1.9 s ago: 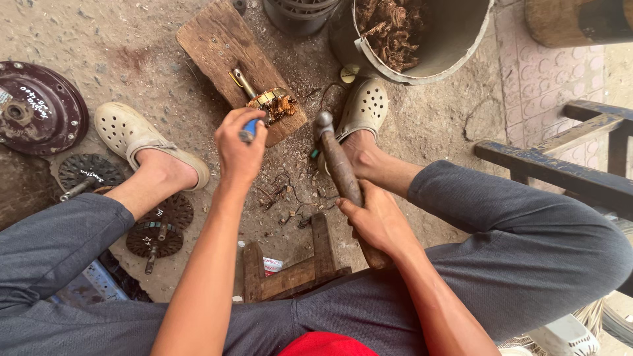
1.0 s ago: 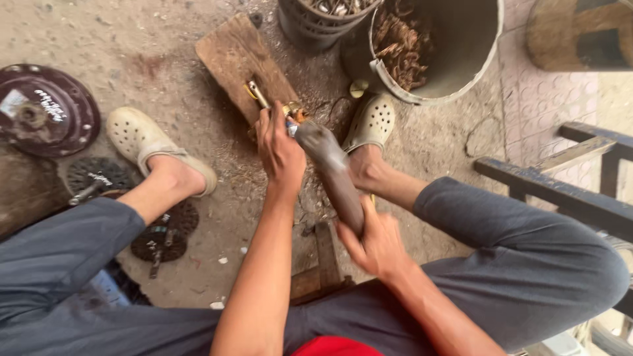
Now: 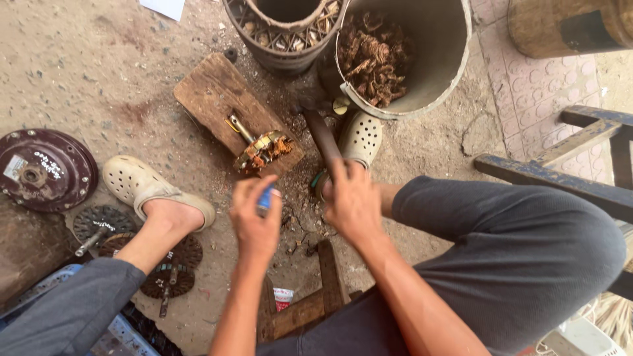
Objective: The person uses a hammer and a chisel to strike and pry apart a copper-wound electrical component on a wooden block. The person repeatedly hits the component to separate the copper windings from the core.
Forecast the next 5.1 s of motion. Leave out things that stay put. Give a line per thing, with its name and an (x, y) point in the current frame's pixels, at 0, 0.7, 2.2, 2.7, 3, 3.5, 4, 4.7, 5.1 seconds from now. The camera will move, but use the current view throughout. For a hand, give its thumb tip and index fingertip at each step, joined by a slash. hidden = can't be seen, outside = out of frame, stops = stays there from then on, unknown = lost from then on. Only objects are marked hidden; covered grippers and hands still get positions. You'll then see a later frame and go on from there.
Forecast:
ball-peen hammer with wooden handle: (328, 150) (305, 127) (305, 127) (305, 127) (305, 127) (305, 127) (326, 133) (348, 250) (310, 245)
blue-handled chisel: (266, 195) (322, 167) (271, 159) (267, 159) (274, 168) (268, 176) (274, 176) (278, 166) (276, 175)
copper-wound stator with metal shaft: (263, 150) (261, 140) (264, 140) (262, 145) (269, 149) (271, 152) (279, 153) (281, 156) (276, 164)
rectangular wooden block: (235, 115) (235, 115) (246, 106) (253, 115) stops
left hand: (275, 194)/(274, 179) (243, 166)/(240, 139) (240, 160)/(253, 135) (270, 172)/(257, 130) (272, 173)/(270, 138) (276, 168)/(271, 142) (279, 172)/(275, 144) (279, 180)/(277, 152) (281, 180)/(276, 151)
right hand: (329, 187)/(336, 155) (314, 169)/(314, 159) (267, 162)/(267, 147) (263, 164)/(263, 154) (280, 188)/(279, 160) (313, 167)/(321, 158) (327, 142)/(332, 159) (337, 256)/(344, 240) (327, 252)/(336, 245)

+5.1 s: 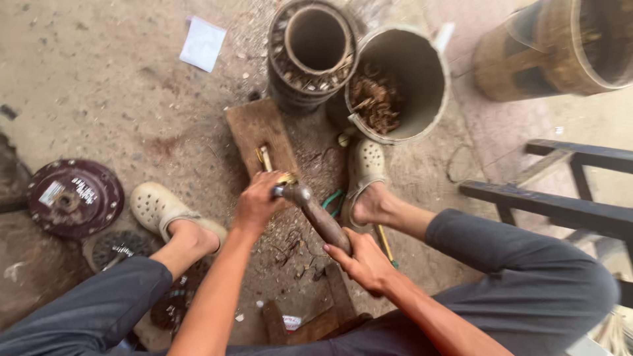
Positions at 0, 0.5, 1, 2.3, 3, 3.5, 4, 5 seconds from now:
ball-peen hammer with wooden handle: (326, 226) (343, 227) (354, 221) (319, 230) (373, 222) (393, 202) (381, 202) (352, 218)
blue-handled chisel: (280, 190) (285, 185) (287, 189) (286, 198) (226, 166) (270, 222) (279, 199) (260, 196)
left hand: (284, 195)/(281, 169) (284, 200)/(282, 173) (285, 203)/(283, 178) (289, 190)/(289, 166) (239, 162)/(241, 159) (280, 217)/(279, 208) (281, 191)/(278, 184) (261, 196)/(257, 177)
right hand: (333, 247)/(339, 245) (330, 252)/(338, 248) (339, 251)/(342, 243) (336, 242)/(351, 235) (367, 229)/(367, 242) (372, 205)/(369, 220) (363, 208)/(362, 220) (346, 218)/(352, 227)

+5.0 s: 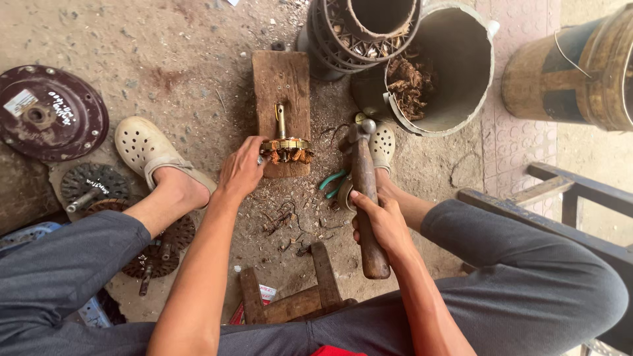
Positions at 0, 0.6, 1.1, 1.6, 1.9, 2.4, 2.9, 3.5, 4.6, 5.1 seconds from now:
ball-peen hammer with wooden handle: (366, 190) (370, 186) (381, 183) (370, 174) (369, 175) (360, 166) (372, 223) (392, 312) (407, 279) (408, 276)
blue-handled chisel: (261, 159) (233, 127) (231, 129) (233, 143) (233, 157) (273, 136) (266, 176) (257, 223) (234, 100) (253, 113)
left hand: (262, 159)/(262, 139) (276, 133)/(278, 122) (272, 132)/(270, 129) (274, 134)/(277, 129) (276, 145)/(278, 141) (283, 149)/(266, 126) (115, 343)/(89, 296) (267, 215)/(251, 178) (251, 101)/(186, 68) (263, 106)/(255, 97)
right hand: (353, 193)/(356, 205) (362, 185)/(358, 199) (372, 179)/(367, 193) (359, 167)/(357, 182) (359, 180)/(358, 190) (357, 177)/(360, 184) (397, 230)/(387, 230) (386, 300)/(371, 306) (410, 272)/(385, 271) (409, 271)/(384, 270)

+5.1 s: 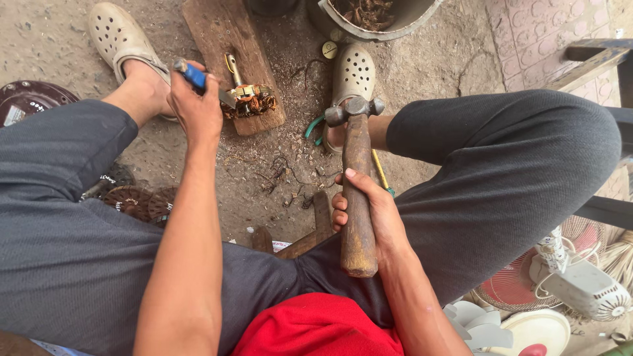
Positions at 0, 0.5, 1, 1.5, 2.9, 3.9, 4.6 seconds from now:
ball-peen hammer with wooden handle: (357, 178) (359, 180) (360, 177) (357, 175) (259, 98) (330, 146) (317, 131)
blue-handled chisel: (203, 82) (208, 77) (208, 81) (221, 82) (236, 79) (217, 87) (244, 87)
left hand: (210, 73)/(198, 67) (222, 77)/(173, 60) (226, 80)/(186, 68) (233, 82)/(210, 76) (244, 89)/(238, 95) (229, 91)/(224, 81) (250, 97)/(248, 96)
right hand: (353, 171)/(338, 179) (354, 171)/(340, 180) (356, 168)/(343, 177) (352, 168)/(340, 178) (260, 121)/(271, 123) (327, 144)/(321, 159) (306, 147)/(315, 150)

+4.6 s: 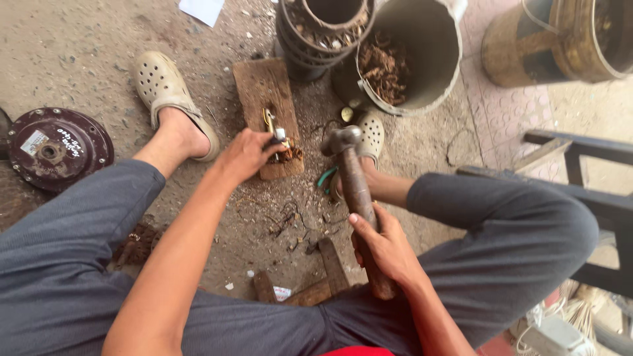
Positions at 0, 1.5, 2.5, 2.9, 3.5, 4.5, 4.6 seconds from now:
ball-peen hammer with wooden handle: (358, 201) (327, 187) (343, 184) (330, 176) (349, 178) (349, 190) (325, 200)
blue-handled chisel: (275, 140) (278, 174) (279, 151) (283, 158) (285, 158) (285, 152) (284, 151)
left hand: (281, 151)/(276, 148) (282, 164)/(293, 156) (283, 156)/(277, 155) (278, 159)/(285, 149) (276, 160)/(291, 142) (273, 161)/(289, 148) (273, 155)/(289, 142)
right hand: (350, 216)/(351, 215) (326, 203)/(343, 210) (350, 208)/(352, 209) (329, 203)/(333, 205) (344, 214)/(350, 215) (335, 221)/(342, 226) (332, 219)/(347, 212)

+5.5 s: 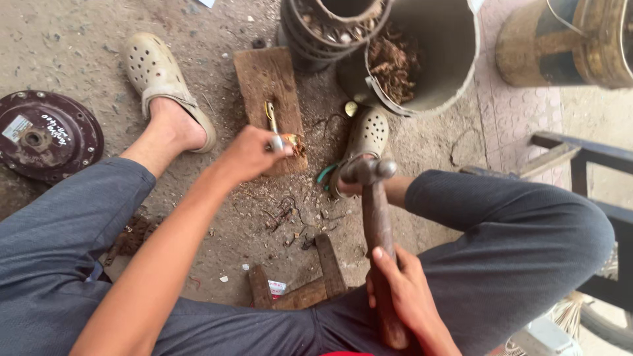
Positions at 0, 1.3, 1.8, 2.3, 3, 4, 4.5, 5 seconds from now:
ball-peen hammer with wooden handle: (379, 237) hidden hidden hidden (374, 232) (339, 207) (337, 213) (371, 197)
blue-handled chisel: (274, 145) hidden hidden hidden (261, 119) (278, 141) (285, 151) (297, 138)
copper-wound stator with metal shaft: (287, 144) hidden hidden hidden (284, 139) (283, 134) (277, 145) (295, 132)
left hand: (296, 151)/(297, 142) (336, 115)/(327, 108) unknown

